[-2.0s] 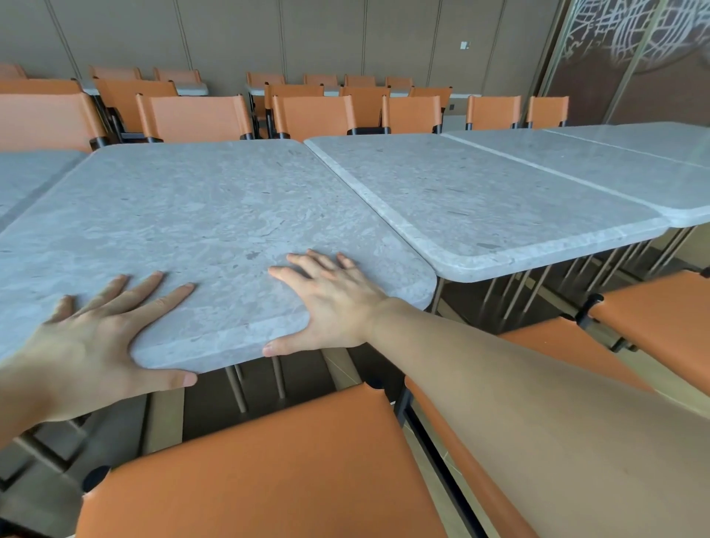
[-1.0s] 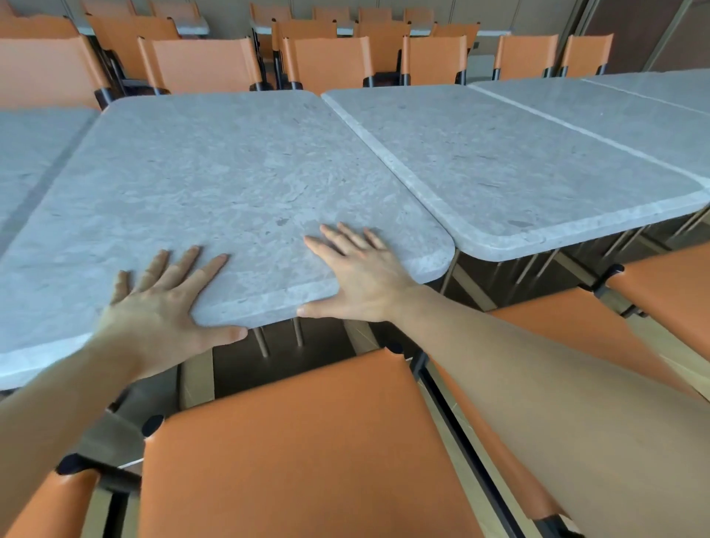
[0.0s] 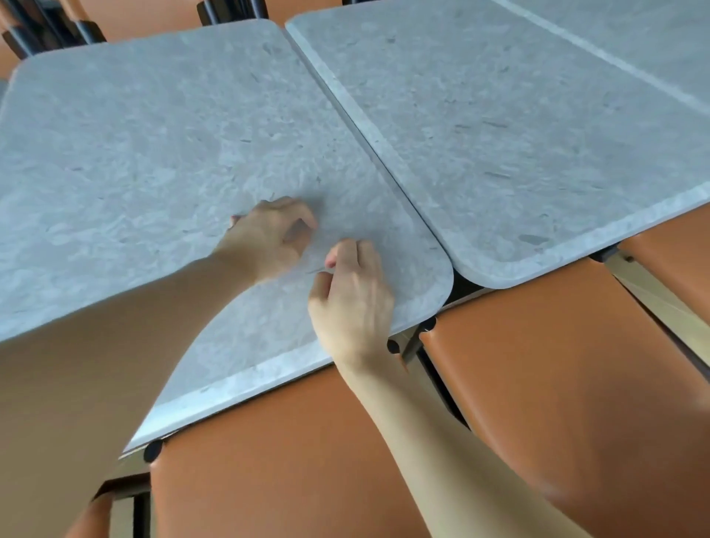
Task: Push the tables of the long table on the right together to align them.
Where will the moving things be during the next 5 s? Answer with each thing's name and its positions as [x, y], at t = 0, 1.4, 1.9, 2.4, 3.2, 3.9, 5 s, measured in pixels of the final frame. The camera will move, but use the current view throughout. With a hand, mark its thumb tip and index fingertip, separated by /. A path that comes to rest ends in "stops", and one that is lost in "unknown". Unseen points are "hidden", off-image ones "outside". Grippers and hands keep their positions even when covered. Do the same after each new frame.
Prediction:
grey marble-top table: [177, 183] [209, 176] [208, 183] [192, 176] [183, 188] [169, 194] [178, 202]
left hand: [308, 228]/[315, 229] [344, 234]/[346, 196] [343, 233]/[346, 195] [342, 231]/[347, 195] [162, 443]/[150, 430] [81, 388]/[99, 386] [91, 409]/[103, 397]
right hand: [335, 282]/[332, 269] [471, 283]/[517, 291] [462, 272]/[486, 268] [410, 258]/[426, 264] [405, 260]/[382, 267] [390, 280]/[377, 275] [395, 293]/[385, 293]

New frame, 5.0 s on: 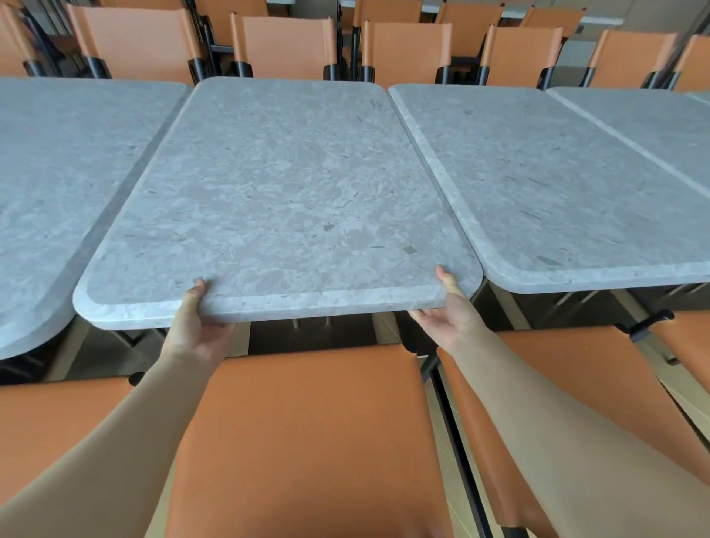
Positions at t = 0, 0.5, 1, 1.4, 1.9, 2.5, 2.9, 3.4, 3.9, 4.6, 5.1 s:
grey marble-top table: [291, 177] [297, 173] [308, 173] stops
left hand: [212, 276]/[216, 276] [185, 302]/[205, 305] [162, 345]/[178, 313] outside outside unknown
right hand: [430, 265]/[422, 271] [429, 264]/[424, 281] [360, 266]/[387, 228] [170, 249]/[213, 183] outside unknown

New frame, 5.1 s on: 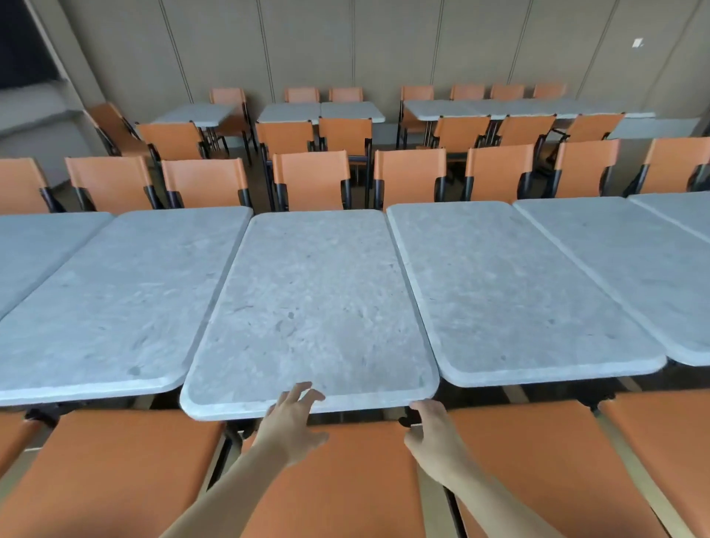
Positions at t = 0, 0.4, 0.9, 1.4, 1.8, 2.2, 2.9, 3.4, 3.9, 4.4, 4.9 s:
grey marble-top table: [314, 297] [304, 304] [309, 309] [302, 309] [304, 320] [305, 322] [300, 327] [303, 324] [304, 326] [310, 324] [303, 312]
left hand: [328, 433]/[327, 395] [327, 423]/[332, 367] [334, 410]/[336, 357] [331, 417]/[328, 362] [331, 419]/[328, 361] [331, 416]/[329, 361] [331, 418]/[332, 361] [331, 411]/[333, 358] [330, 410]/[332, 354] [330, 389]/[330, 351] [341, 358]/[337, 344]
right hand: [409, 436]/[410, 406] [364, 372]/[375, 351] [373, 381]/[381, 359] [377, 374]/[381, 355] [384, 379]/[390, 362] [389, 378]/[391, 365] [389, 376]/[390, 359] [389, 369]/[388, 354] [392, 366]/[390, 355] [391, 366]/[394, 357] [382, 364]/[389, 354]

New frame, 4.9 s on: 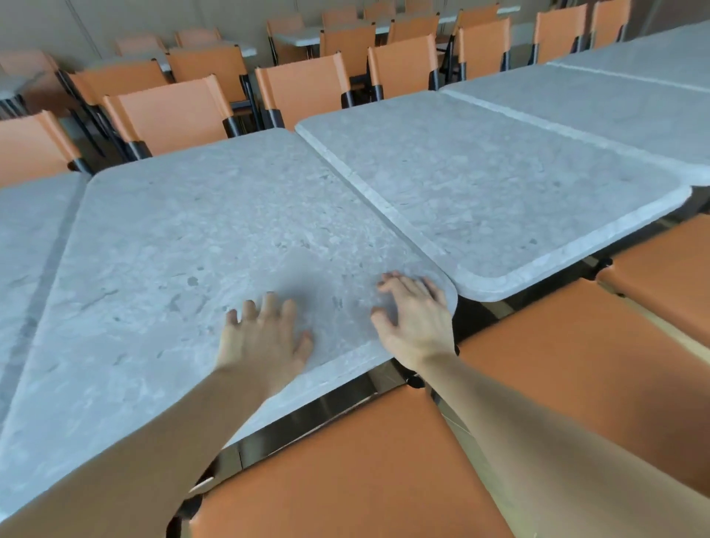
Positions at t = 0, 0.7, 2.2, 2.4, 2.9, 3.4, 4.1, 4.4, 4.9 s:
grey marble-top table: [205, 272] [215, 252] [216, 260] [210, 271] [208, 273] [228, 257] stops
left hand: [305, 327]/[288, 308] [329, 304]/[328, 269] [328, 303]/[328, 268] [328, 302]/[330, 271] [302, 361]/[296, 320] outside/[20, 377] unknown
right hand: [378, 308]/[378, 293] [424, 284]/[444, 260] [439, 290]/[498, 290] [440, 291]/[496, 293] [435, 299]/[438, 329] [265, 329]/[280, 348] unknown

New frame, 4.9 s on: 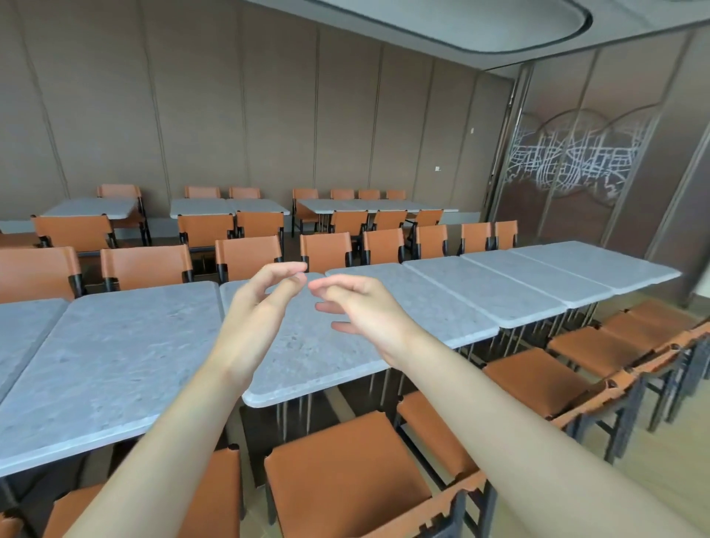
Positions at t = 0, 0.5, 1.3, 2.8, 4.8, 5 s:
grey marble-top table: [111, 361] [111, 361] [111, 361] [111, 361] [125, 371] [125, 372]
left hand: [297, 272]/[310, 262] [239, 251]/[253, 242] [216, 231]/[221, 223] [138, 335]/[139, 329] [126, 406]/[127, 392] [124, 405]/[127, 391]
right hand: [322, 286]/[305, 285] [267, 256]/[254, 257] [239, 237]/[229, 237] [156, 329]/[155, 326] [207, 389]/[214, 402] [190, 392]/[190, 400]

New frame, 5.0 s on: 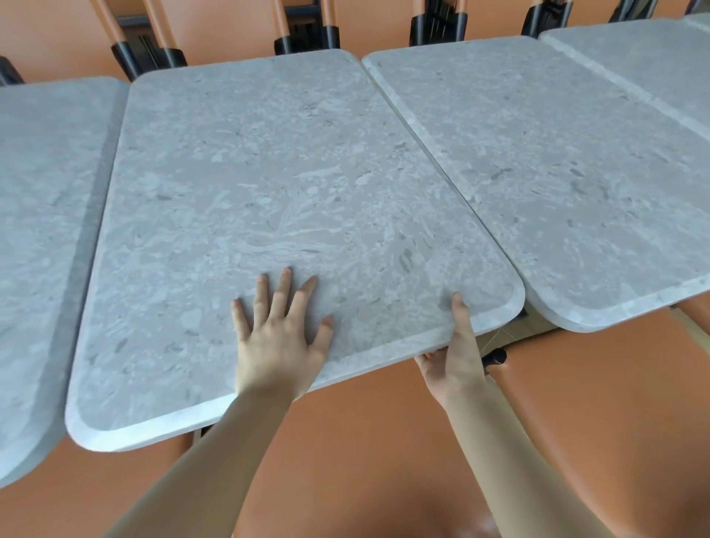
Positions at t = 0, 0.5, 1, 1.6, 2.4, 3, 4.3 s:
grey marble-top table: [272, 222] [282, 212] [299, 214] [290, 215] [280, 229] [288, 252] [286, 233]
left hand: [328, 317]/[310, 274] [311, 317]/[304, 281] [221, 393]/[226, 412] [210, 357]/[216, 364] [217, 363]/[219, 364] [218, 397]/[221, 393] [518, 316]/[499, 322]
right hand: [448, 291]/[432, 299] [432, 300]/[416, 298] [429, 300]/[419, 298] [426, 304]/[419, 307] [424, 314]/[420, 318] [435, 339]/[428, 342] [521, 340]/[503, 335]

